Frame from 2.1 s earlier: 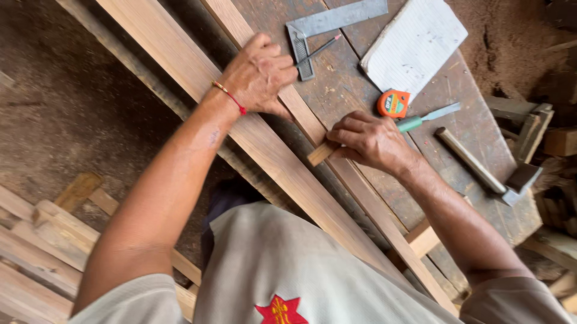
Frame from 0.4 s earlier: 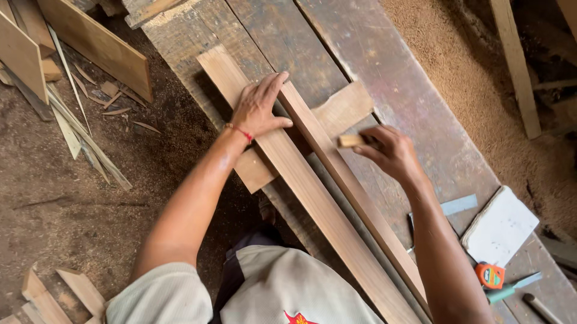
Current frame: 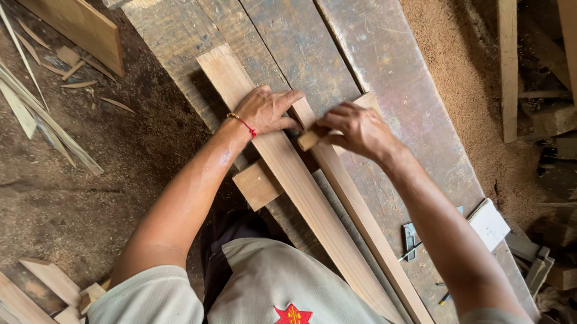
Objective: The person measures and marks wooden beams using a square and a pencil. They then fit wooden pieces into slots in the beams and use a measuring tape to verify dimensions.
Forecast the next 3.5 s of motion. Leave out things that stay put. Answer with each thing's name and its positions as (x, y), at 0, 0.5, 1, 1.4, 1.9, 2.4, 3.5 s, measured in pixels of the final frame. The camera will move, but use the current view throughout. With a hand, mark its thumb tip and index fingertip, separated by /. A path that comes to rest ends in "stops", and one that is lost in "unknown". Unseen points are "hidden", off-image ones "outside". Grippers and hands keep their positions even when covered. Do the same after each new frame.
wooden marking gauge: (313, 138) (310, 136) (334, 103) (411, 234) stops
orange tape measure: (478, 300) (478, 300) (478, 300) (478, 300) (491, 306) outside outside
left hand: (297, 129)/(299, 95) (295, 127)/(300, 96) (295, 113)/(302, 80) (298, 191)/(295, 174) (394, 286)/(405, 279) outside/(444, 323) (341, 194)/(330, 200)
right hand: (322, 141)/(319, 122) (321, 140)/(318, 119) (337, 119)/(345, 105) (438, 254)/(441, 247) (475, 302)/(501, 302) outside outside/(402, 323)

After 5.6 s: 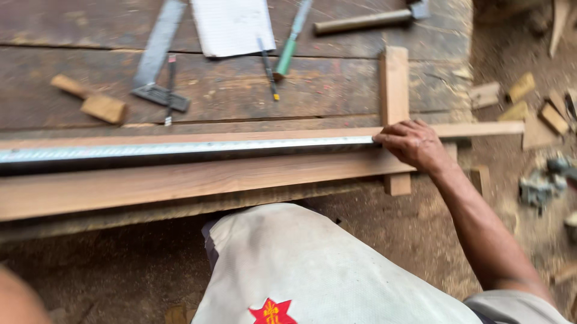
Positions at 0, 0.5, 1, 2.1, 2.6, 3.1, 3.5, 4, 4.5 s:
orange tape measure: (207, 147) (216, 147) (214, 147) (330, 142) (356, 136) (360, 135) (361, 136) (353, 134) (340, 138)
right hand: (382, 144)/(372, 138) (382, 136)/(370, 134) (374, 134)/(359, 129) (440, 147)/(433, 141) (461, 140)/(452, 138) (461, 138)/(452, 137) (460, 138)/(451, 137) (458, 139)/(448, 138) (447, 134)/(436, 128)

